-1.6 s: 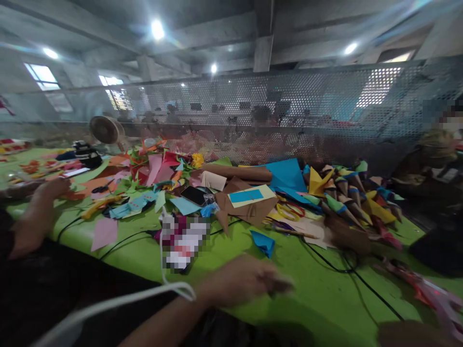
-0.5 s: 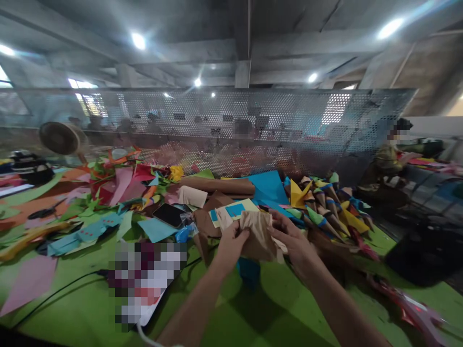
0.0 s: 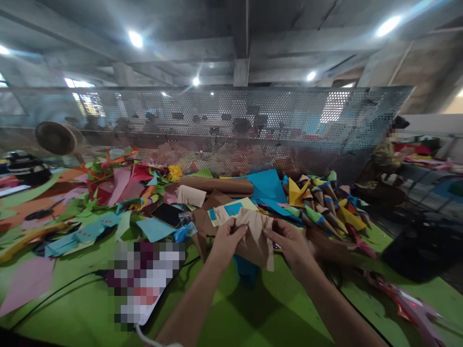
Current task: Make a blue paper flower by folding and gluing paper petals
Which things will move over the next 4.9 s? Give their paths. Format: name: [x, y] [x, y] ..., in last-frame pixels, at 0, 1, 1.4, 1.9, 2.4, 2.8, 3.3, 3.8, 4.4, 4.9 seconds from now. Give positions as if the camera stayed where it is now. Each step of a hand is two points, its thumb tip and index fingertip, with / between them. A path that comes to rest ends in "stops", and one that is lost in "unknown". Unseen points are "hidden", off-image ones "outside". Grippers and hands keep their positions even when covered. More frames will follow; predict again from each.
large creased beige paper piece: [255, 237] [253, 237] [256, 237] [256, 235] [256, 235] [253, 231] [256, 234] [260, 230] [267, 228] [271, 226]
brown paper cone: [200, 246] [200, 246] [200, 246] [200, 246] [200, 246] [200, 246] [200, 246] [200, 246] [208, 237] [216, 228]
left hand: [250, 224]/[248, 226] [250, 227]/[242, 220] [247, 228]/[247, 224] [245, 225]/[243, 223] [245, 228]/[246, 225] [249, 227]/[244, 224] [253, 230]/[251, 228] [253, 233]/[249, 227] [211, 244]/[196, 222] [223, 233]/[222, 226]
right hand: [263, 228]/[260, 223] [269, 223]/[262, 214] [266, 232]/[264, 225] [270, 227]/[262, 215] [265, 230]/[265, 226] [264, 231]/[261, 219] [261, 231]/[262, 228] [260, 232]/[258, 225] [266, 226]/[267, 222] [272, 225]/[271, 221]

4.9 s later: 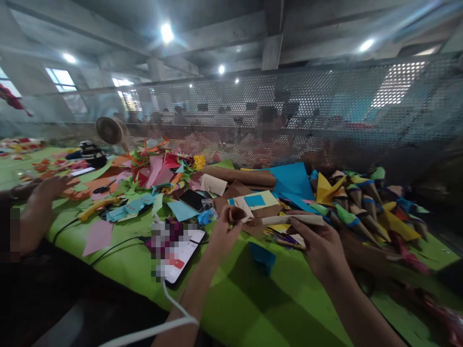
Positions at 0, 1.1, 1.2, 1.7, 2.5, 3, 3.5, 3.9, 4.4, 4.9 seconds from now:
large creased beige paper piece: [292, 220] [274, 245] [274, 243] [272, 232] hidden hidden hidden hidden hidden hidden
brown paper cone: [234, 215] [261, 238] [261, 239] [262, 237] [258, 238] [256, 232] [255, 233] [256, 237] stops
left hand: [241, 221]/[240, 214] [267, 254]/[265, 240] [267, 255]/[265, 240] [269, 251]/[266, 238] [268, 255]/[268, 228] [269, 249]/[263, 228] [266, 249]/[260, 236] [265, 254]/[265, 228] [267, 249]/[264, 232] [265, 250]/[265, 235]
right hand: [292, 218]/[292, 215] [273, 245]/[266, 247] [272, 245]/[270, 252] [273, 235]/[269, 232] [251, 259]/[256, 252] [260, 252]/[253, 239] [260, 251]/[254, 244] [255, 256]/[254, 251] [257, 251]/[254, 244] [256, 250]/[253, 245]

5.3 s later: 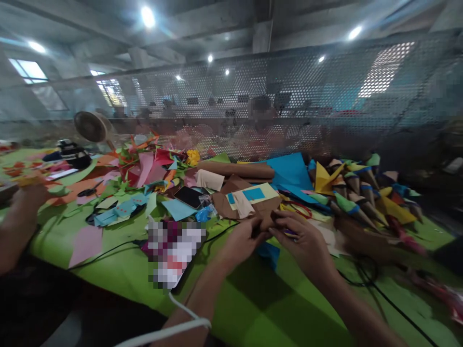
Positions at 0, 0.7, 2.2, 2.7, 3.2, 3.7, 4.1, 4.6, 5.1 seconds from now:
small beige paper scrap: [243, 203] [243, 203] [252, 214] [255, 222] [256, 219] [258, 212] [290, 209] [292, 213] [267, 226]
brown paper cone: [265, 224] [251, 222] hidden hidden hidden hidden [255, 219] [247, 215] [249, 218]
left hand: [271, 234]/[271, 228] [245, 228]/[244, 221] [250, 221]/[249, 211] [240, 212]/[242, 214] [248, 217]/[244, 200] [238, 217]/[247, 212] [244, 231]/[248, 205] [242, 222]/[245, 214] [251, 227]/[254, 220]
right hand: [273, 227]/[271, 228] [279, 213]/[276, 209] [247, 229]/[248, 216] [270, 215]/[267, 214] [263, 219]/[264, 212] [275, 205]/[263, 201] [274, 207]/[275, 202] [279, 207]/[277, 203] [261, 225]/[253, 219]

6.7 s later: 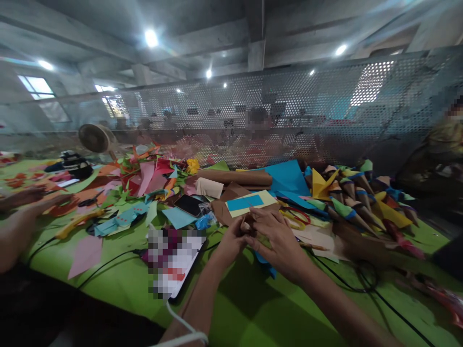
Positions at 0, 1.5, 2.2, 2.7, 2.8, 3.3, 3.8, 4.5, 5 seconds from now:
smooth curled beige paper: [210, 188] [210, 188] [210, 188] [210, 188] [210, 188] [207, 188] [208, 173] [231, 213] [235, 219]
wrinkled tan paper sheet: [315, 237] [315, 237] [315, 237] [315, 237] [315, 237] hidden hidden [251, 205] [261, 208]
left hand: [257, 237]/[255, 218] [259, 236]/[251, 225] [263, 243]/[257, 220] [260, 237]/[252, 221] [254, 235]/[247, 222] [248, 243]/[246, 227] [237, 217]/[234, 206] [228, 207]/[235, 206] [232, 208]/[240, 208]
right hand: [248, 237]/[245, 230] [258, 234]/[251, 228] [252, 241]/[247, 233] [251, 243]/[246, 235] [254, 233]/[247, 222] [216, 194]/[217, 180] [212, 181]/[215, 170] [257, 203]/[249, 197] [275, 181]/[268, 193]

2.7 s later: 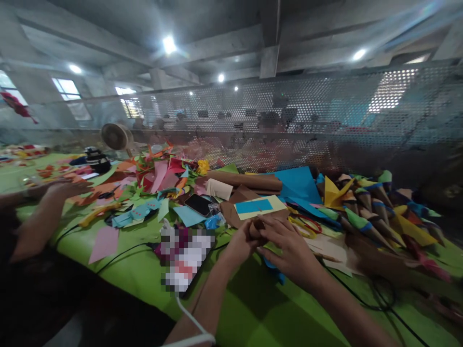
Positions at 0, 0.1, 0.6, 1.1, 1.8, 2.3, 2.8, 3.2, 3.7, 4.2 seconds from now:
smooth curled beige paper: [219, 189] [219, 189] [218, 190] [221, 175] [244, 215] [247, 221] [232, 194] [224, 181] [222, 187] [222, 187]
wrinkled tan paper sheet: [327, 249] [327, 249] hidden hidden [267, 210] [276, 213] [298, 210] [274, 213] [273, 218] [271, 220]
left hand: [270, 242]/[262, 225] [263, 240]/[256, 226] [256, 247]/[254, 231] [247, 220]/[245, 208] [240, 209]/[246, 209] [243, 210]/[250, 211] unknown
right hand: [261, 246]/[256, 238] [265, 237]/[257, 225] [226, 196]/[227, 182] [223, 183]/[226, 172] [270, 207]/[260, 201] [289, 186]/[281, 198] [307, 185]/[301, 194] [286, 199]/[284, 199] [283, 206]/[281, 202] [286, 206]/[288, 206]

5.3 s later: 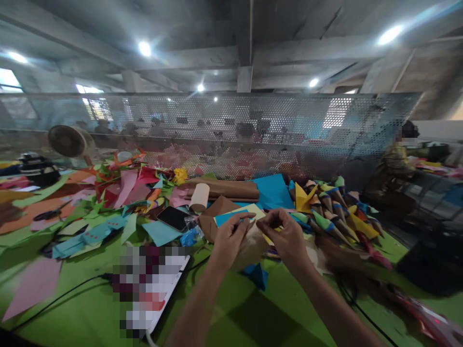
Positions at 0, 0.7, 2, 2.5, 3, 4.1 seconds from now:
wrinkled tan paper sheet: [251, 243] [250, 256] [249, 245] [255, 228] [251, 236] [253, 231]
left hand: [250, 220]/[256, 217] [254, 230]/[256, 231] [237, 214]/[236, 223] [242, 218]/[242, 223] [247, 227]/[254, 218] [252, 224]/[256, 219]
right hand: [258, 221]/[268, 224] [263, 228]/[264, 228] [259, 222]/[255, 230] [266, 216]/[267, 217] [253, 224]/[253, 223] [259, 223]/[256, 224]

